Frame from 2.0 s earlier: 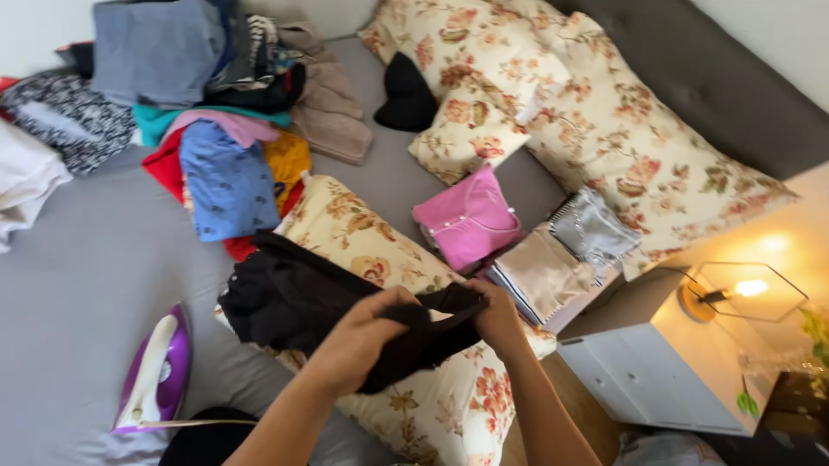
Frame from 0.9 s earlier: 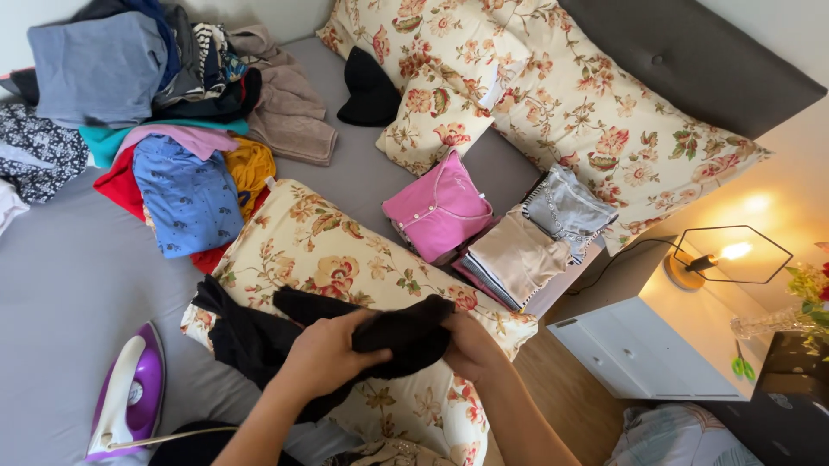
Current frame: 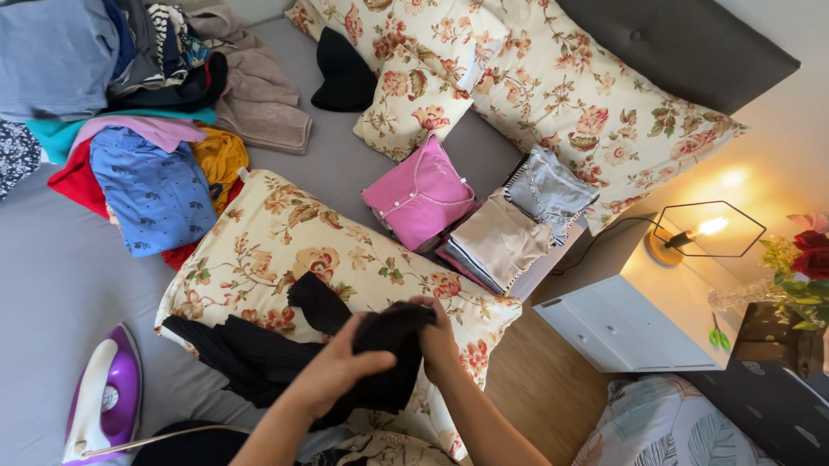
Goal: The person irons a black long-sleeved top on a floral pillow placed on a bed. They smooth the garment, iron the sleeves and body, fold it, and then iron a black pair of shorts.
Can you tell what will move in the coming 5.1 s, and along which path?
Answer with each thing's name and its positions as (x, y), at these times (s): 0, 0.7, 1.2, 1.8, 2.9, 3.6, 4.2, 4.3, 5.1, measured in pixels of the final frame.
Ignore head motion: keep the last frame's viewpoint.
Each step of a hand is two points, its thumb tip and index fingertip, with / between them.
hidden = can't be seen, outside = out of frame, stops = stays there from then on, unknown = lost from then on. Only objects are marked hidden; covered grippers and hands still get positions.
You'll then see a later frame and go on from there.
black long-sleeved top: (343, 362) (341, 363) (342, 356) (344, 362) (342, 370) (387, 352) (397, 333) (405, 336) (337, 352)
left hand: (385, 361)/(384, 322) (338, 333)/(334, 304) (331, 327)/(327, 304) (336, 333)/(330, 297) (344, 341)/(351, 309) (373, 326)/(371, 290) (209, 235)/(184, 223) (313, 280)/(290, 234) (323, 325)/(331, 332)
right hand: (418, 322)/(410, 302) (399, 330)/(389, 319) (389, 332)/(379, 320) (385, 339)/(378, 323) (385, 365)/(375, 341) (439, 336)/(411, 314) (503, 297)/(523, 302) (491, 317)/(524, 315) (363, 351)/(353, 307)

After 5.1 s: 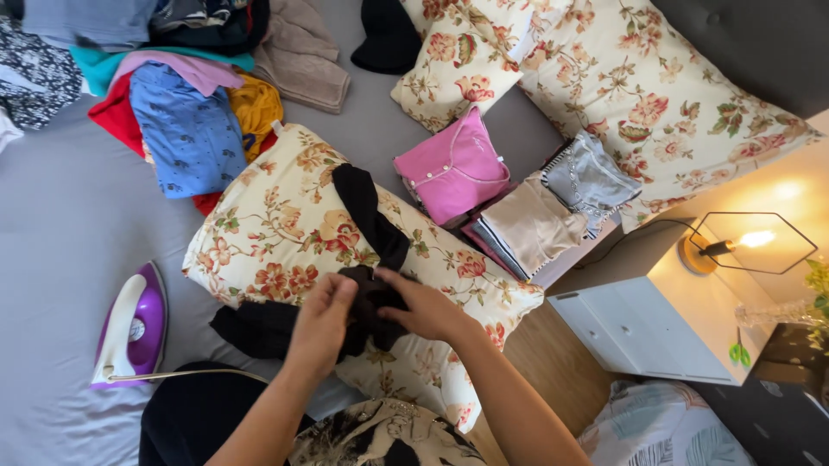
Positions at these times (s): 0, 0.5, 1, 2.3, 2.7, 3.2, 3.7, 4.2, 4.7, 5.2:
black long-sleeved top: (356, 311) (352, 288) (367, 322) (354, 322) (365, 314) (373, 325) (368, 318) (367, 322) (368, 317) (362, 330)
left hand: (346, 282)/(353, 290) (403, 322)/(387, 305) (365, 334)/(382, 298) (316, 293)/(328, 259) (361, 311)/(343, 284) (365, 323)/(357, 284) (367, 311)/(360, 277) (364, 311)/(358, 277) (355, 305)/(352, 268) (378, 290)/(372, 288)
right hand: (382, 313)/(376, 269) (425, 277)/(407, 253) (408, 311)/(392, 286) (403, 336)/(378, 290) (412, 295)/(407, 268) (408, 309)/(400, 270) (403, 307)/(396, 268) (395, 313)/(395, 272) (393, 309)/(391, 276) (386, 356)/(379, 321)

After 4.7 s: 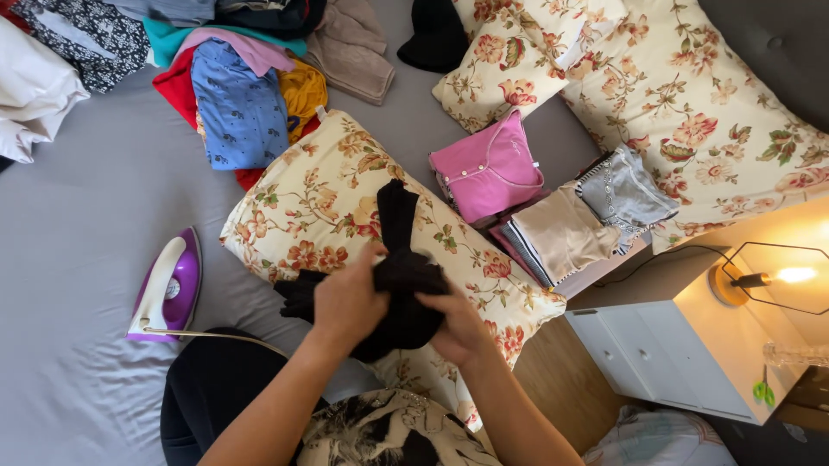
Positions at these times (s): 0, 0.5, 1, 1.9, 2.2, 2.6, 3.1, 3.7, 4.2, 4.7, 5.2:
black long-sleeved top: (392, 304) (386, 315) (400, 305) (435, 278) (419, 289) (417, 284) (408, 281) (411, 304) (374, 253) (391, 265) (368, 260)
left hand: (381, 290)/(382, 254) (407, 278)/(400, 276) (387, 270)/(401, 268) (435, 285)/(408, 293) (406, 294)/(408, 279) (442, 337)/(416, 301) (458, 317)/(417, 271) (410, 338)/(419, 302) (287, 200)/(273, 214) (268, 223)/(239, 213) (434, 345)/(417, 305)
right hand: (417, 299)/(419, 267) (406, 344)/(403, 308) (439, 313)/(419, 284) (438, 342)/(432, 330) (452, 320)/(437, 307) (433, 321)/(427, 296) (427, 308)/(428, 286) (428, 354)/(418, 333) (518, 263)/(505, 239) (517, 287)/(530, 261) (428, 332)/(428, 309)

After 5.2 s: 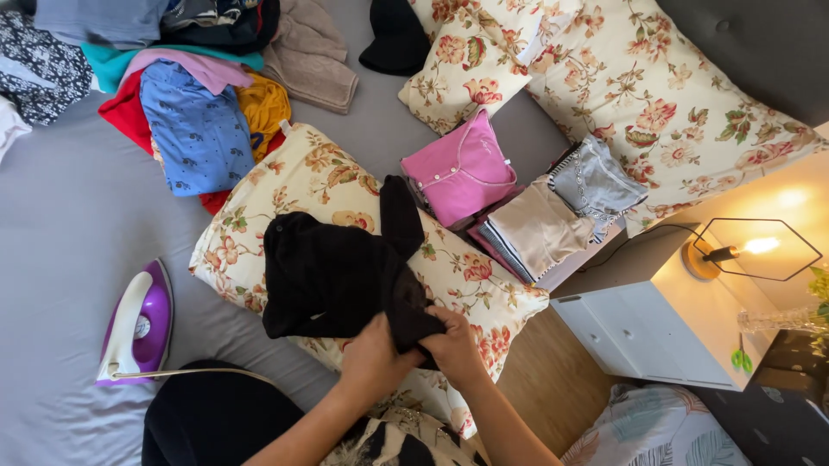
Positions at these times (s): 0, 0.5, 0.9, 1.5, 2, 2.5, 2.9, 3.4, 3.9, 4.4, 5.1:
black long-sleeved top: (347, 274) (354, 278) (344, 277) (371, 295) (392, 259) (477, 72) (415, 245) (406, 262) (423, 233) (421, 212) (415, 262)
left hand: (422, 356)/(401, 316) (386, 313)/(370, 262) (369, 295)/(386, 280) (349, 288)/(369, 246) (253, 245)/(285, 257) (304, 81)/(317, 34) (280, 299)/(291, 272) (312, 321)/(304, 307) (312, 261)/(298, 267) (261, 268)/(282, 260) (192, 316)/(193, 296)
right hand: (414, 342)/(413, 319) (452, 302)/(424, 267) (422, 303)/(433, 300) (416, 280)/(408, 269) (604, 222)/(599, 207) (826, 159)/(828, 127) (543, 352)/(538, 345) (517, 365)/(517, 362) (523, 318)/(523, 292) (542, 335)/(538, 326) (486, 361)/(489, 344)

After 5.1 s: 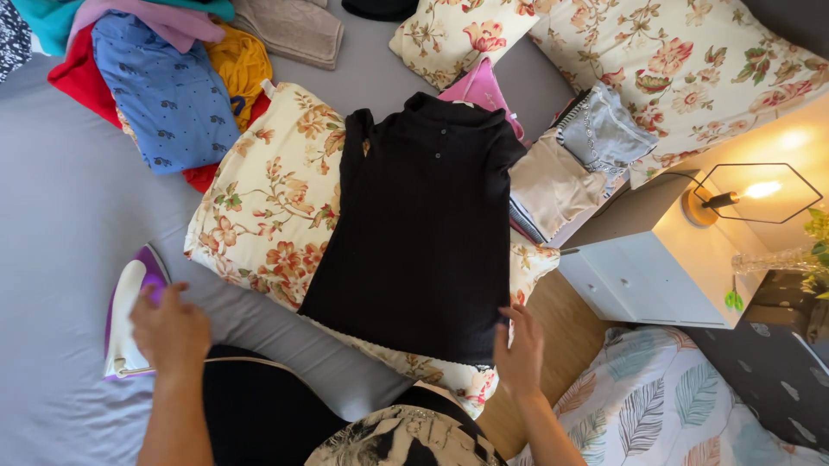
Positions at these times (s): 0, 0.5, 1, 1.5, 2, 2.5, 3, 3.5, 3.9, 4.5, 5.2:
black long-sleeved top: (421, 239) (421, 239) (423, 241) (422, 239) (419, 241) (409, 232) (413, 229) (414, 223) (425, 230) (416, 259) (422, 261)
purple and white iron: (135, 311) (153, 305) (289, 235) (351, 263) (351, 274) (399, 278) (275, 262) (263, 246) (273, 255) (260, 303) (342, 283)
left hand: (185, 307)/(183, 286) (165, 328)/(128, 297) (297, 239)/(268, 209) (374, 257)/(349, 239) (368, 277)/(349, 251) (422, 274)/(404, 256) (289, 248)/(257, 238) (322, 221)/(308, 213) (328, 233)/(314, 234) (303, 286)/(292, 275) (352, 270)/(341, 236)
right hand: (499, 329)/(501, 311) (436, 321)/(433, 292) (509, 311)/(528, 300) (494, 310)/(492, 311) (500, 319)/(498, 315) (491, 316)/(488, 314) (495, 309)/(490, 308) (491, 256)/(492, 261) (525, 261)/(521, 264) (488, 330)/(486, 334) (492, 286)/(484, 288)

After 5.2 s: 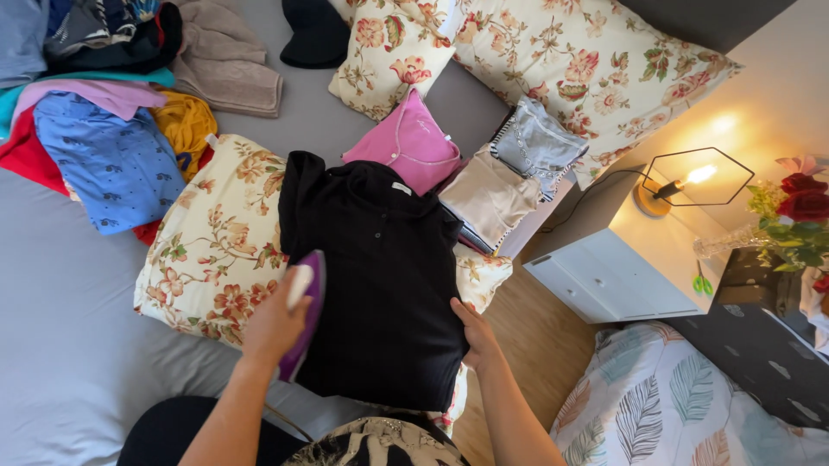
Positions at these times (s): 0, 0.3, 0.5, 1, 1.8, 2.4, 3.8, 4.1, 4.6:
black long-sleeved top: (378, 285) (379, 284) (375, 286) (371, 282) (360, 290) (355, 291) (329, 270) (401, 267) (462, 32)
purple and white iron: (297, 315) (329, 321) (303, 300) (347, 312) (211, 272) (205, 238) stops
left hand: (308, 301)/(296, 271) (342, 308)/(336, 280) (315, 279)/(297, 260) (372, 323)/(381, 295) (225, 250)/(204, 237) (334, 298)/(324, 290) (192, 322)/(192, 290) (206, 316)/(202, 286) outside
right hand: (452, 300)/(448, 304) (455, 297)/(461, 300) (451, 302)/(458, 301) (465, 284)/(461, 289) (465, 308)/(456, 303) (434, 301)/(432, 279) (415, 265)/(392, 224) (577, 252)/(546, 228) (715, 5)/outside

